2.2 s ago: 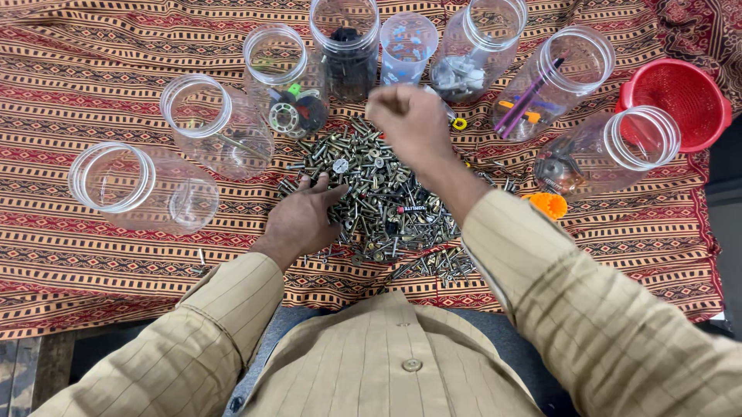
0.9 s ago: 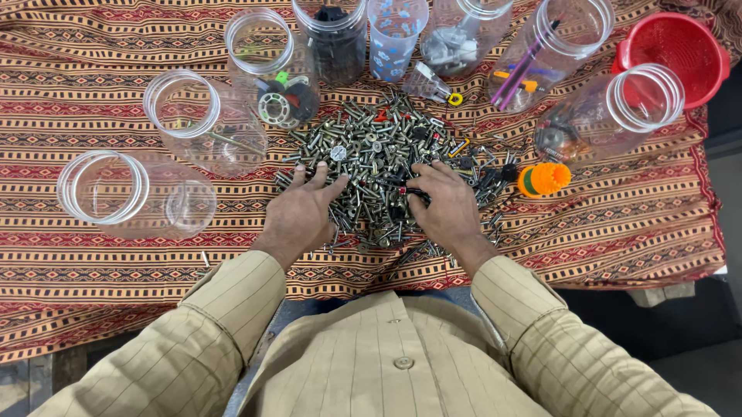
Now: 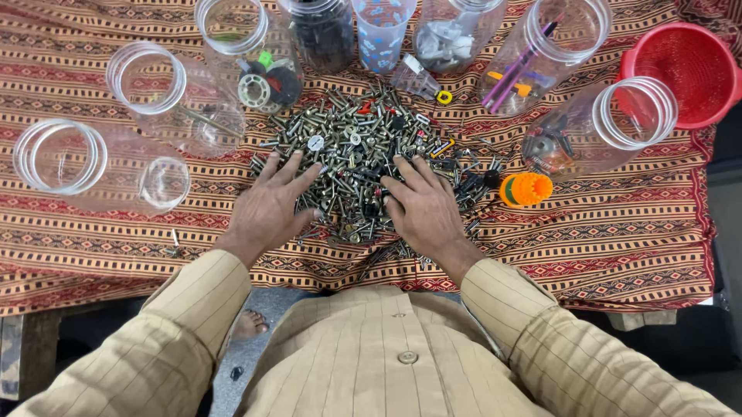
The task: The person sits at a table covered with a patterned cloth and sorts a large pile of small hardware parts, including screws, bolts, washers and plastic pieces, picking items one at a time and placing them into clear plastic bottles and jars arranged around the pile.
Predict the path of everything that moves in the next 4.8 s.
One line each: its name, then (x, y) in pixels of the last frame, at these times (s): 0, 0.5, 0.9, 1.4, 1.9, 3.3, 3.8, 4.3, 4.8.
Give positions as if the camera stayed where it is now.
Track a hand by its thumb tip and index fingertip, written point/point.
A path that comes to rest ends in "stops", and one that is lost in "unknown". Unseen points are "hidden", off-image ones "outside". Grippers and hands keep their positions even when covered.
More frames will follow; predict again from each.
black plastic piece: hidden hidden hidden hidden (316, 197) (363, 126) outside outside hidden
left hand: (317, 215)/(320, 161) (338, 213)/(338, 203) (339, 209)/(341, 194) (336, 213)/(339, 195) (336, 205)/(337, 189) (354, 112)/(359, 113) outside outside (332, 222)/(331, 194)
right hand: (388, 201)/(384, 178) (420, 205)/(413, 173) (399, 181)/(387, 159) (387, 173)/(394, 167) (436, 145)/(439, 133) (378, 107)/(374, 88) (396, 152)/(404, 131) (395, 195)/(392, 168) (399, 192)/(389, 168)

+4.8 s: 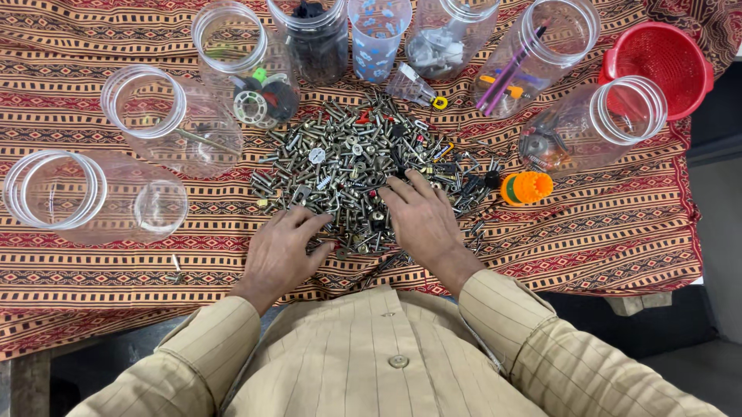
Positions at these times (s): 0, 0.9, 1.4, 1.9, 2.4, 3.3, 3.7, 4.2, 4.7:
small red plastic clip: (363, 117) hidden hidden hidden (405, 113) (358, 190) (217, 15) (278, 79) (278, 79)
left hand: (331, 246)/(328, 218) (318, 243)/(319, 219) (320, 241)/(320, 219) (321, 240)/(320, 218) (321, 238)/(319, 217) (349, 193)/(349, 183) (205, 24)/(202, 11) (323, 220)/(322, 195) (313, 243)/(323, 229)
right hand: (393, 212)/(382, 189) (389, 148)/(374, 130) (398, 144)/(386, 128) (407, 137)/(397, 125) (407, 132)/(411, 120) (366, 197)/(355, 189) (389, 232)/(387, 193) (389, 233)/(384, 193) (336, 201)/(324, 174)

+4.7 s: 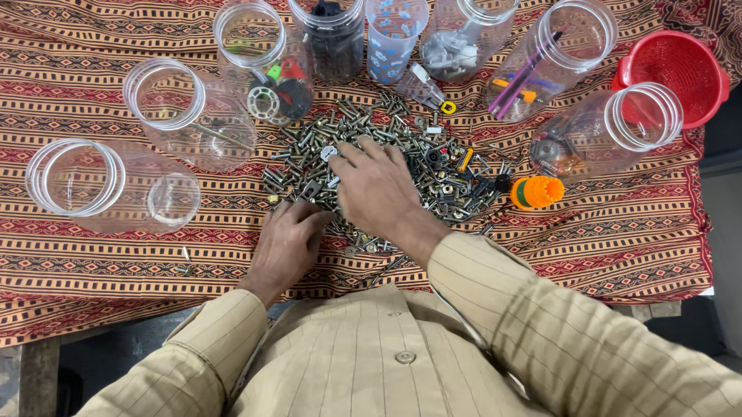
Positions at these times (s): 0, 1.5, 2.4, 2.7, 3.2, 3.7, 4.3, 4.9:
small white round plastic disc: (328, 153) (369, 139) hidden hidden hidden hidden hidden hidden
left hand: (322, 228)/(333, 213) (354, 142)/(357, 132) outside (333, 161)/(333, 133) (327, 226)/(328, 206) (325, 217)/(326, 205) (321, 224)/(329, 210) (289, 221)/(278, 215)
right hand: (348, 185)/(336, 158) (374, 146)/(373, 127) (374, 161)/(375, 127) (367, 216)/(345, 184) (441, 146)/(434, 124) (453, 195)/(450, 163) (437, 191)/(427, 167) (420, 174)/(417, 158)

